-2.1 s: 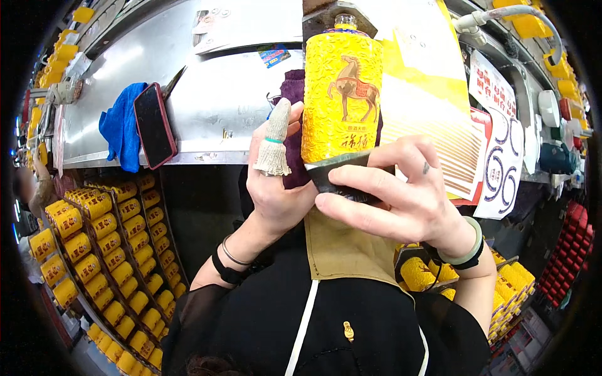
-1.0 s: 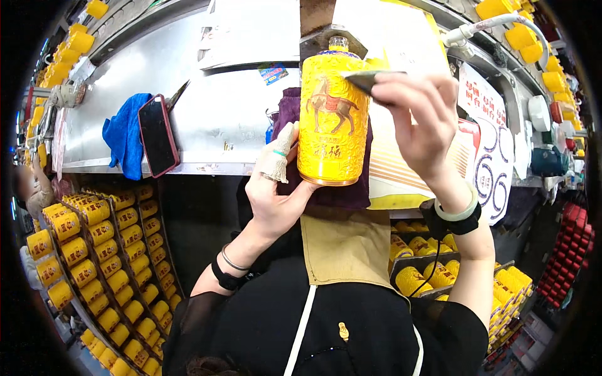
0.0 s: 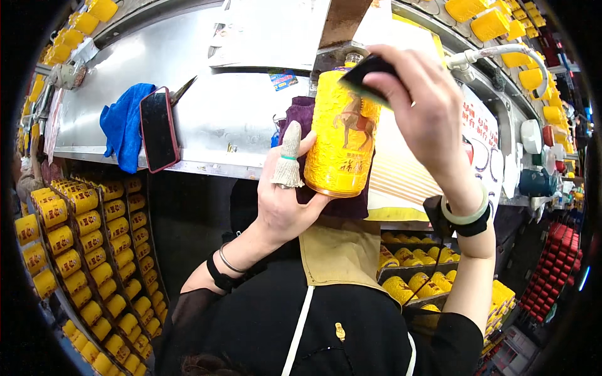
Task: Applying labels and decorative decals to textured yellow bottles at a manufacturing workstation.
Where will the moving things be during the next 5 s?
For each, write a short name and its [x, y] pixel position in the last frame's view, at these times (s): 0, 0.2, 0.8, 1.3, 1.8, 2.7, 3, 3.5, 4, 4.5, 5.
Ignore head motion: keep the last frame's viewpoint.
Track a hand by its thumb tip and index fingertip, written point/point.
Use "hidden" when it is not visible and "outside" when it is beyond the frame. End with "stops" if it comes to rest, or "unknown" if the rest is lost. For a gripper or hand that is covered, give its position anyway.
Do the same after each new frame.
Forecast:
black squeegee with green edge: [374, 78] [371, 109] [419, 141] [399, 148] [390, 131] stops
left hand: [329, 186]/[295, 127] [326, 185]/[295, 128] [336, 196]/[315, 116] [337, 189]/[341, 121] [337, 184]/[330, 124] [334, 183]/[343, 132] [334, 181]/[340, 127] [336, 183]/[323, 121] [341, 182]/[340, 116] [338, 180]/[337, 124] [339, 179]/[339, 122]
right hand: [377, 79]/[378, 54] [376, 98]/[376, 68] [425, 131]/[429, 119] [411, 141]/[412, 124] [355, 121]/[372, 112] [365, 119]/[373, 113] [361, 121]/[372, 114] [359, 124]/[371, 114] stops

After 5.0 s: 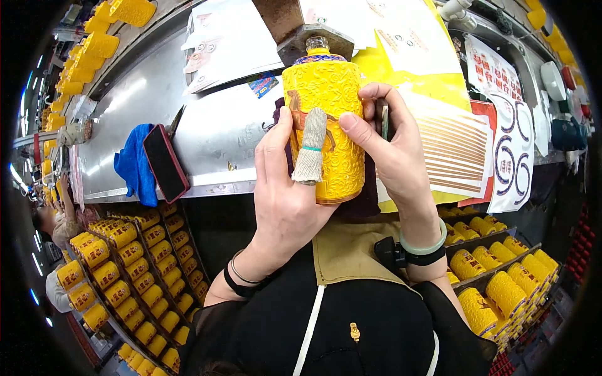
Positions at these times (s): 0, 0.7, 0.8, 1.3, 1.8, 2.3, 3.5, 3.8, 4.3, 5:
black squeegee with green edge: [383, 119] [386, 125] [384, 124] [358, 102] [364, 79] [338, 154] [359, 68] [344, 116] [389, 168] [349, 139]
left hand: [341, 177]/[316, 120] [340, 176]/[325, 120] [340, 175]/[316, 119] [343, 177]/[297, 121] [339, 175]/[295, 121] [331, 177]/[295, 127] [337, 187]/[284, 131] [328, 186]/[283, 128] [360, 215]/[310, 114] [327, 175]/[296, 123]
right hand: [340, 119]/[357, 99] [354, 109]/[359, 97] [354, 110]/[359, 99] [378, 114]/[367, 89] [375, 101]/[357, 77] [357, 165]/[328, 153] [366, 122]/[344, 101] [346, 129]/[335, 105] [379, 181]/[397, 144] [352, 136]/[339, 104]

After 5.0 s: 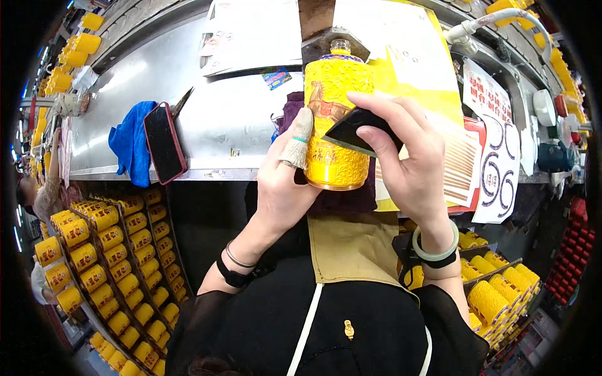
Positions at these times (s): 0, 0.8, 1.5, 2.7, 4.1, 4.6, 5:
yellow bottle with horse decal and red characters: [338, 120] [337, 122] [337, 120] [327, 253] [316, 254] stops
black squeegee with green edge: [362, 132] [372, 149] [421, 157] [395, 167] [341, 155] stops
left hand: [329, 169]/[309, 115] [329, 179]/[297, 122] [312, 131]/[294, 95] [279, 256]/[345, 198] [286, 314]/[333, 231] [255, 352]/[322, 289] [248, 346]/[315, 293]
right hand: [364, 130]/[359, 99] [368, 188]/[356, 171] [426, 145]/[432, 129] [346, 176]/[348, 183] [305, 172]/[317, 170] stops

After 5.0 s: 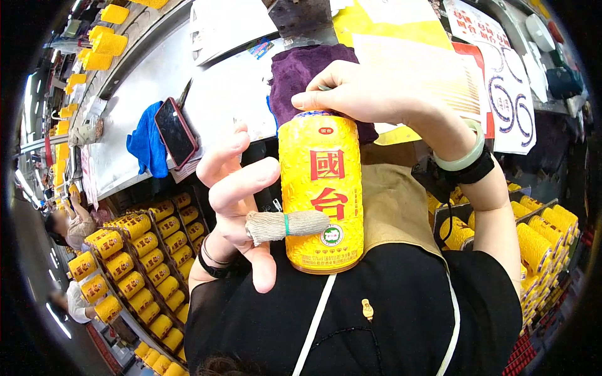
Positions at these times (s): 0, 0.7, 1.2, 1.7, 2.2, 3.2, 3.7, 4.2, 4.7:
yellow bottle with horse decal and red characters: [322, 190] [319, 181] [370, 124] [389, 182] [373, 187] [322, 77] [319, 72] [319, 65] [317, 65]
black squeegee with green edge: [325, 88] [345, 74] [450, 23] [494, 121] [490, 128] outside [341, 0] [368, 5] [372, 61]
left hand: [252, 300]/[313, 225] [195, 281]/[228, 96] [327, 174]/[291, 102] [338, 212]/[325, 132] [327, 219]/[319, 159] [333, 134]/[282, 87] [329, 126]/[284, 81] [325, 119]/[283, 78] [326, 121]/[282, 79]
right hand: [289, 108]/[310, 115] [300, 81]/[311, 97] [407, 22]/[424, 51] [446, 105]/[455, 127] [436, 107]/[438, 120] [317, 12]/[332, 13] [310, 6]/[323, 9] [327, 8]/[335, 10] [324, 68]/[342, 60]

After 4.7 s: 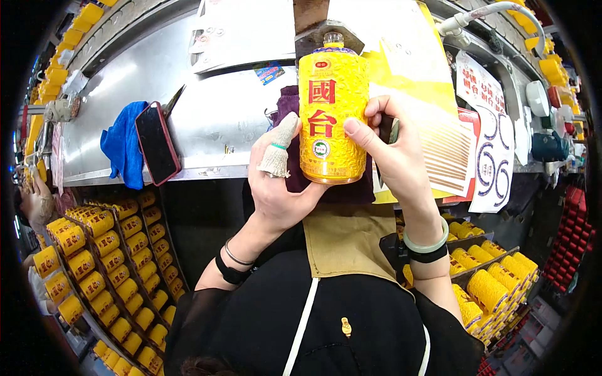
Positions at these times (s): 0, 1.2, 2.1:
black squeegee with green edge: [393, 130] [393, 104] [340, 104]
left hand: [327, 172]/[296, 123] [332, 174]/[298, 122] [337, 187]/[289, 113]
right hand: [345, 125]/[362, 117] [389, 106]/[395, 80] [359, 96]/[340, 75]

